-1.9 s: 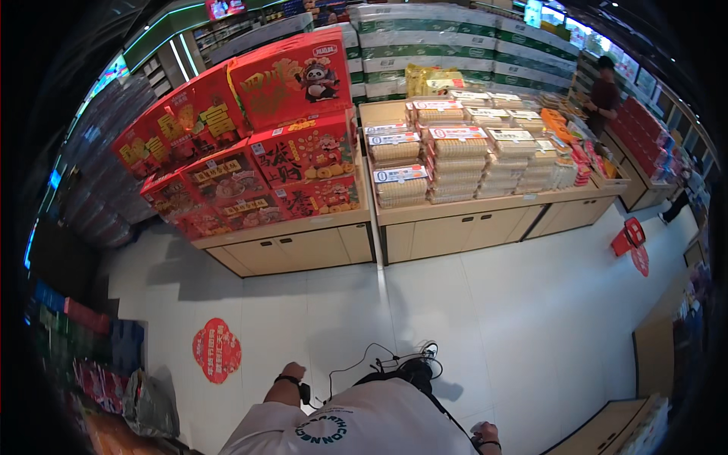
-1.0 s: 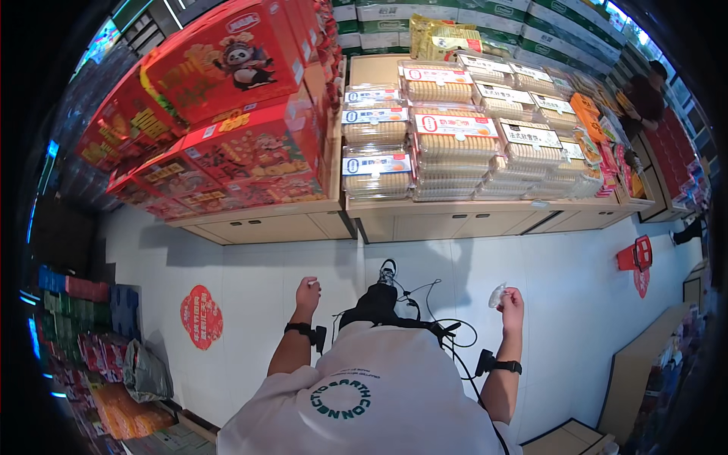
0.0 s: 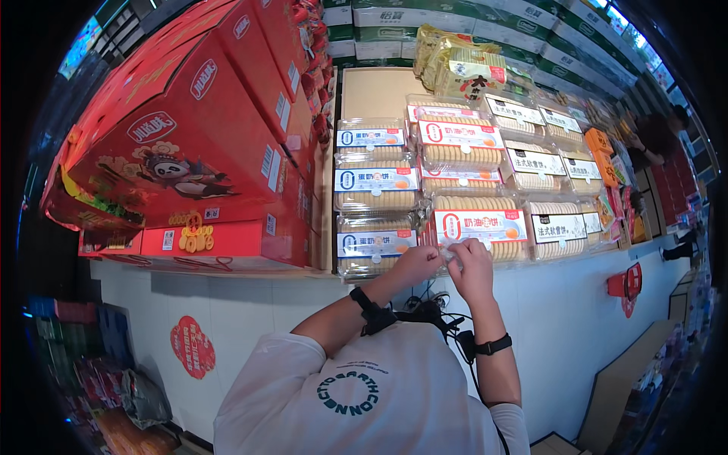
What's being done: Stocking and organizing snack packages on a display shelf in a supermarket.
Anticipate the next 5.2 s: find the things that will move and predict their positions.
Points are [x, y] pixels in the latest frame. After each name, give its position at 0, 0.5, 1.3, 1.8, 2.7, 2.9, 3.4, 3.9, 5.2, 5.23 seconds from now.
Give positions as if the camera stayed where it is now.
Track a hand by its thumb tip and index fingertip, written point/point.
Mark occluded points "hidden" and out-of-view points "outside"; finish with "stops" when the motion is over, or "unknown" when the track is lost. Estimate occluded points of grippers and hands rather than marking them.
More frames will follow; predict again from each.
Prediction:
crumpled white wipe: [447, 255] [510, 222] [439, 207] [482, 205] [439, 242] hidden hidden hidden hidden hidden
left hand: [442, 259]/[431, 266] [445, 262]/[433, 271] [444, 262]/[432, 271] [434, 258]/[430, 269] [426, 252]/[427, 263] [426, 253]/[426, 262] [428, 250]/[427, 260] [425, 253]/[425, 262] [420, 250]/[421, 260] [419, 250]/[421, 259]
right hand: [454, 262]/[453, 251] [508, 228]/[510, 222] [448, 217]/[443, 208] [483, 213]/[484, 203] [443, 256]/[444, 248] [499, 257]/[502, 246] [505, 243]/[508, 233] [464, 257]/[467, 245] [452, 256]/[452, 242] [469, 252]/[470, 239]

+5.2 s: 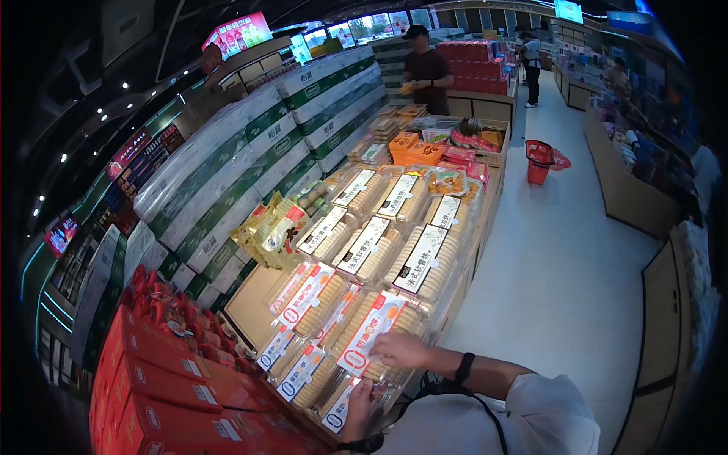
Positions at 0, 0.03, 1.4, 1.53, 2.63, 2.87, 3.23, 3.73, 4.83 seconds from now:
crumpled white wipe: hidden hidden [413, 250] [426, 238] [410, 301] hidden hidden hidden hidden
left hand: [368, 380]/[377, 383] [367, 380]/[377, 383] [363, 406]/[371, 407] [363, 405]/[372, 406] [357, 405]/[365, 407] [356, 406]/[365, 409] [354, 407]/[364, 410] [350, 409]/[359, 410] [347, 414]/[358, 413]
right hand: [382, 365]/[372, 359] [387, 351]/[378, 344] [418, 252]/[412, 249] [429, 241]/[424, 237] [426, 301]/[417, 301] [431, 287]/[422, 286] [443, 255]/[435, 249] [440, 258]/[433, 252] [432, 276]/[423, 275]

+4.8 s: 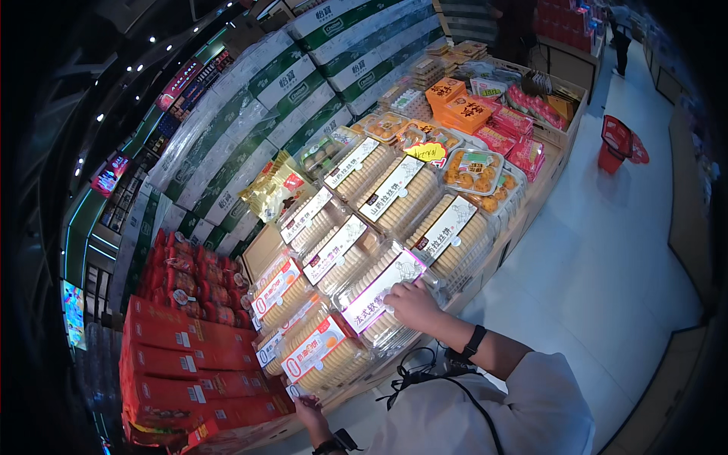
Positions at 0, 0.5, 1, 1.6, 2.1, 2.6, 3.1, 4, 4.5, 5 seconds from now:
crumpled white wipe: hidden [509, 254] [562, 358] [578, 428] [637, 358] [612, 265] [569, 215] [454, 199] [448, 205] [437, 258]
left hand: [295, 396]/[305, 397] [358, 442]/[359, 446] [374, 438]/[374, 442] [402, 416]/[402, 421] [477, 384]/[470, 390] [497, 453]/[493, 438] [463, 402]/[462, 378] [454, 402]/[447, 387] [450, 394]/[445, 382] [445, 395]/[441, 382]
right hand: [397, 308]/[387, 304] [515, 257]/[515, 243] [568, 358]/[566, 355] [583, 417]/[578, 417] [641, 352]/[636, 354] [616, 263]/[614, 258] [570, 213]/[566, 206] [455, 211]/[450, 206] [451, 210]/[447, 206] [451, 263]/[443, 260]

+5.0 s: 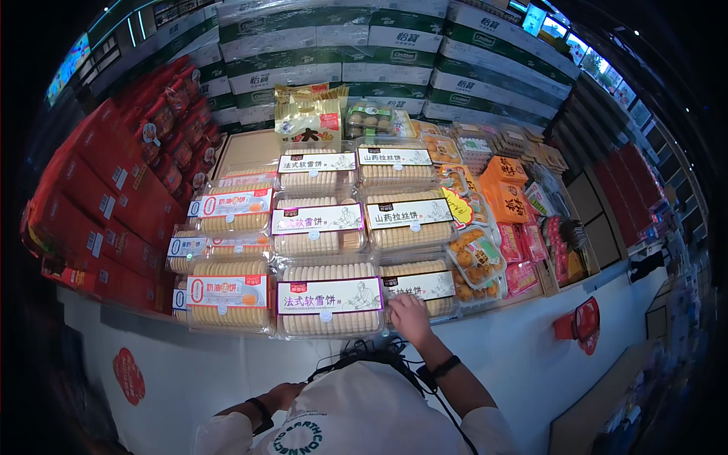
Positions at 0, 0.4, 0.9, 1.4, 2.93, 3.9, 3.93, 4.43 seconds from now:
crumpled white wipe: [389, 297] [422, 304] [444, 300] [381, 314] [434, 310] [481, 425] [492, 422] hidden
left hand: [305, 405]/[309, 390] [300, 399]/[306, 387] [297, 394]/[303, 386] [302, 392]/[308, 385] [311, 385]/[315, 382] [404, 403]/[404, 392] [409, 401]/[414, 389] [456, 386]/[472, 377]
right hand: [396, 311]/[392, 304] [424, 314]/[425, 306] [444, 308]/[444, 300] [390, 321]/[387, 313] [440, 322]/[440, 312] [484, 431]/[484, 429] [494, 423]/[493, 421] [475, 454]/outside

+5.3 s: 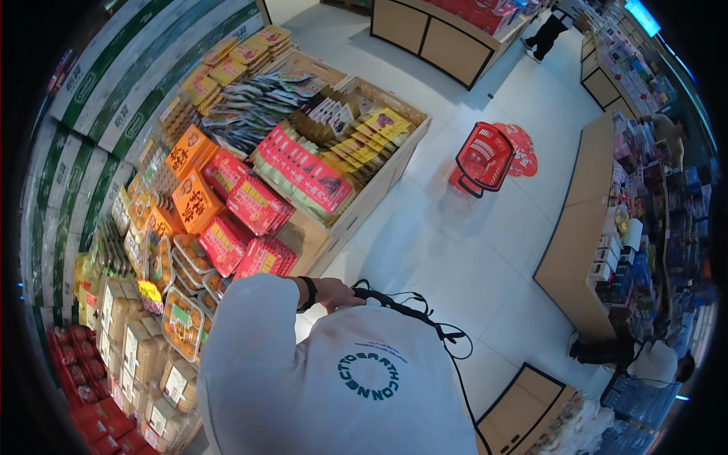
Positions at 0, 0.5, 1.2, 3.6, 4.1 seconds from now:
left hand: [336, 317]/[364, 306] [399, 288]/[402, 283] [455, 259]/[458, 250] [668, 129]/[674, 126] [515, 165]/[508, 165]
right hand: [459, 372]/[453, 378] [487, 348]/[483, 354] [526, 312]/[526, 310] [584, 237]/[579, 239] [573, 239]/[571, 243]

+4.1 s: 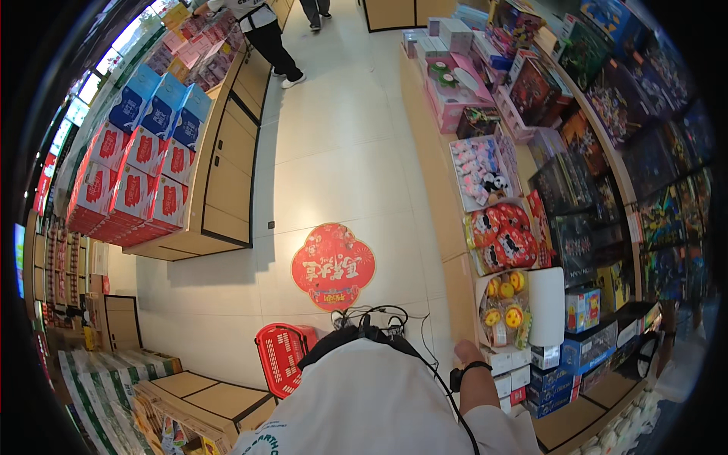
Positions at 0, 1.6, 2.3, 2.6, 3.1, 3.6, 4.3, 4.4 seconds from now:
crumpled white wipe: hidden hidden hidden hidden hidden [144, 337] [138, 378] [139, 378]
left hand: [291, 399]/[290, 398] [277, 346]/[282, 350] [284, 341]/[290, 341] [198, 378]/[202, 378] [248, 374]/[253, 374] [219, 358]/[222, 356] [146, 411]/[148, 416] [146, 410]/[148, 416]
right hand: [458, 346]/[458, 349] [182, 228]/[182, 228] [176, 284]/[177, 284] [167, 294]/[169, 292] [160, 313]/[162, 311] [144, 337]/[146, 339] [137, 377]/[138, 378] [138, 377]/[139, 379]

